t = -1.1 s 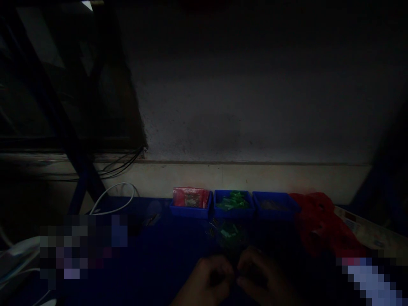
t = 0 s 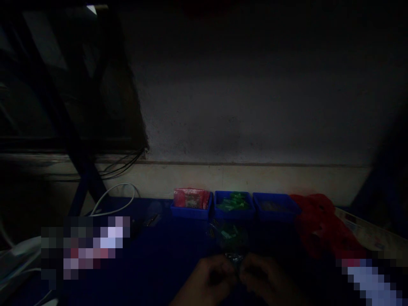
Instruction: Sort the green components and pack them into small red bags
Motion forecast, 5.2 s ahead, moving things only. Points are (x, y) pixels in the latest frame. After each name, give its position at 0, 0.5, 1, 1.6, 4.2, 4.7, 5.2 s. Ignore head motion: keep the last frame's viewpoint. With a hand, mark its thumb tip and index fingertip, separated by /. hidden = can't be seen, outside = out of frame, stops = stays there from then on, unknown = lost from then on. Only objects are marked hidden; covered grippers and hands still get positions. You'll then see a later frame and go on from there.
small clear plastic bag of metal parts: (235, 263) (233, 268) (233, 270) (232, 273) (234, 270) (233, 273) (231, 272)
left hand: (239, 281)/(243, 287) (233, 286)/(235, 290) (235, 290)/(236, 292) (236, 288)/(228, 291) (250, 285)/(259, 301) (249, 290)/(255, 286) (241, 277)/(244, 291)
right hand: (241, 273)/(242, 281) (239, 280)/(239, 283) (240, 285)/(238, 286) (241, 284)/(234, 283) (238, 285)/(232, 283) unknown

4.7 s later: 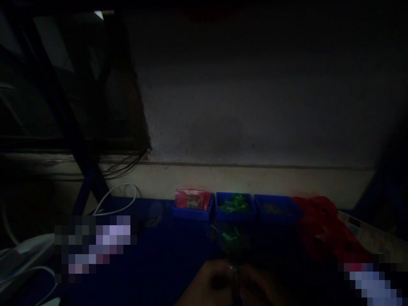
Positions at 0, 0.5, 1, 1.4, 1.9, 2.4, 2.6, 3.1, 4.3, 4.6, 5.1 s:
small clear plastic bag of metal parts: (235, 276) (233, 275) (232, 274) (235, 274) (236, 277) (237, 281) (236, 283) (237, 286) (238, 280) stops
left hand: (251, 293)/(257, 290) (243, 280)/(245, 295) (230, 281)/(235, 289) (236, 277)/(236, 291) (235, 283)/(238, 296) (237, 277)/(237, 295) (238, 276)/(237, 296) (242, 276)/(239, 303) (238, 271)/(239, 282) (238, 274)/(238, 280) (240, 274)/(232, 282)

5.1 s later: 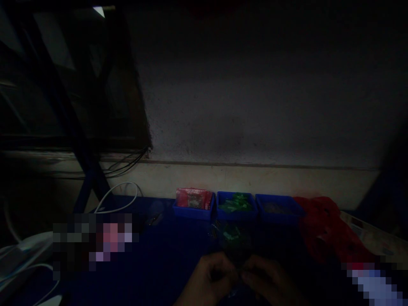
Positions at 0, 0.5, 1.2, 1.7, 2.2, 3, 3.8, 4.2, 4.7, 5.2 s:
small clear plastic bag of metal parts: (238, 281) (239, 279) (238, 276) (237, 267) (237, 272) (273, 209) hidden hidden hidden hidden
clear plastic bag of green components: (233, 236) (233, 236) (233, 236) (233, 236) (233, 236) (233, 236) (233, 236) (235, 239) (236, 239) (238, 243)
left hand: (241, 274)/(233, 282) (239, 275)/(232, 277) (239, 273)/(236, 279) (228, 258)/(239, 259) (234, 264)/(240, 267) (232, 269)/(236, 264) (233, 277)/(239, 277) stops
right hand: (243, 273)/(242, 281) (247, 271)/(252, 282) (245, 268)/(252, 281) (249, 259)/(242, 258) (245, 266)/(239, 264) (278, 225)/(266, 213) (250, 267)/(240, 254) (251, 266)/(241, 254) (255, 263)/(243, 248) (255, 263)/(246, 244)

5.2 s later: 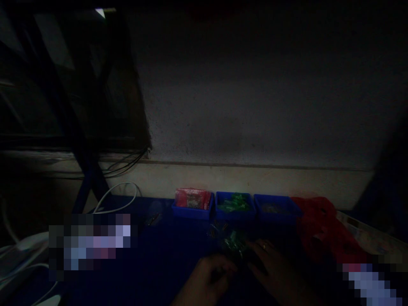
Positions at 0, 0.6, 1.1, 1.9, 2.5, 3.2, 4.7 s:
clear plastic bag of green components: (237, 242) (237, 244) (238, 247) (237, 245) (237, 254) (236, 261) (236, 255)
left hand: (229, 276)/(236, 273) (229, 275)/(235, 269) (231, 275)/(237, 271) (231, 277)/(236, 274) (235, 263)/(236, 252) (236, 273)/(240, 278) (236, 262)/(241, 271)
right hand: (253, 262)/(244, 243) (253, 262)/(243, 246) (253, 261)/(244, 248) (254, 254)/(242, 250) (249, 253)/(242, 251) (247, 264)/(241, 254) (246, 262)/(241, 257)

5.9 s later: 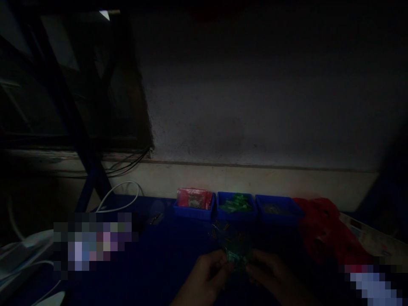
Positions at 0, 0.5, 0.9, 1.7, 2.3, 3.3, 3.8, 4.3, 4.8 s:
left hand: (237, 262)/(240, 273) (238, 260)/(244, 270) (238, 263)/(244, 272) (239, 261)/(245, 267) (237, 262)/(240, 270) (238, 261)/(240, 271) (236, 262)/(237, 273) (235, 262)/(235, 273) (229, 253)/(235, 253)
right hand: (247, 264)/(242, 257) (247, 264)/(241, 258) (247, 263)/(241, 252) (246, 264)/(239, 251) (247, 261)/(241, 255) (246, 260)/(241, 260) (245, 260)/(241, 262) (244, 260)/(245, 265) (249, 253)/(244, 252)

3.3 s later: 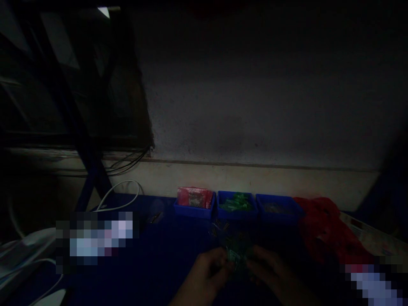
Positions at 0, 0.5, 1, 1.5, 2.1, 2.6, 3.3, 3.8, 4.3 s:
clear plastic bag of green components: (238, 254) (238, 254) (239, 253) (239, 255) (238, 255) (238, 256) (244, 255) (242, 261) (222, 200)
left hand: (238, 260)/(240, 270) (237, 260)/(237, 272) (236, 260)/(236, 271) (230, 252)/(235, 252) (237, 263)/(233, 257) (237, 263)/(234, 270) (245, 283)/(258, 267) (239, 271)/(235, 275) (214, 206)/(218, 203)
right hand: (247, 259)/(241, 258) (246, 259)/(241, 261) (244, 259)/(245, 264) (250, 252)/(244, 251) (246, 263)/(244, 260) (248, 259)/(248, 262) (244, 268)/(243, 259) (249, 258)/(246, 255) (249, 268)/(239, 256)

